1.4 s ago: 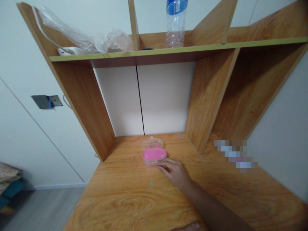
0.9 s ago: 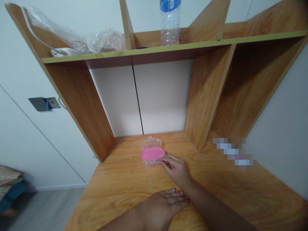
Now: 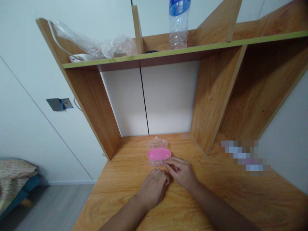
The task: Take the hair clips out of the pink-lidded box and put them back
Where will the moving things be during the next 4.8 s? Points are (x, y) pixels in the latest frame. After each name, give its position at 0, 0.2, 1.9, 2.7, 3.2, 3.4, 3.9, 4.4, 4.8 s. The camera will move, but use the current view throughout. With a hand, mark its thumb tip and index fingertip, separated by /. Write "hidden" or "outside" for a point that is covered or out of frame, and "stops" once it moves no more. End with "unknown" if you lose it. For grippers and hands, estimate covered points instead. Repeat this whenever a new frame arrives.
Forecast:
left hand: (166, 182)/(169, 185) (167, 187)/(170, 190) (168, 213)/(167, 205) unknown
right hand: (167, 164)/(163, 163) (166, 167)/(161, 166) (175, 209)/(173, 212) unknown

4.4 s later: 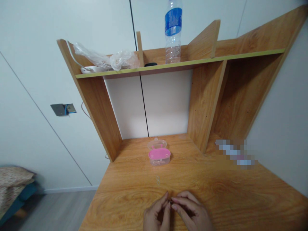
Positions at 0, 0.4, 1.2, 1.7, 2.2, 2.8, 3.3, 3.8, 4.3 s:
small dark hair clip: (171, 201) (171, 202) (169, 202) (175, 197) (160, 152) stops
left hand: (169, 204)/(170, 194) (170, 205)/(171, 194) (168, 204)/(169, 193) (167, 204)/(168, 191) (171, 204)/(169, 192) (171, 204)/(170, 195) (170, 203)/(170, 202) unknown
right hand: (173, 203)/(170, 204) (173, 203)/(170, 204) (171, 205)/(167, 205) (175, 199)/(174, 200) (162, 152)/(161, 151) (163, 153)/(160, 152) (159, 181)/(158, 178) (167, 180)/(166, 183) (175, 205)/(177, 203)

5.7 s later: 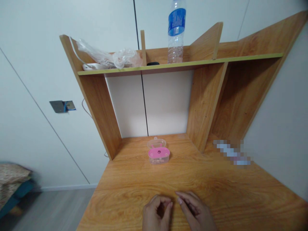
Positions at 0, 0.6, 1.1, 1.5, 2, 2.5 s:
small pale green hair clip: (157, 178) (157, 178) hidden hidden hidden (167, 198)
left hand: (170, 202)/(172, 204) (170, 199)/(172, 197) (165, 203)/(171, 201) (165, 202)/(172, 201) (166, 202)/(173, 200) (165, 201)/(169, 194)
right hand: (178, 199)/(174, 196) (178, 199)/(173, 196) (175, 212)/(169, 214) (177, 209)/(170, 211) (174, 209)/(170, 208) (174, 211)/(168, 205)

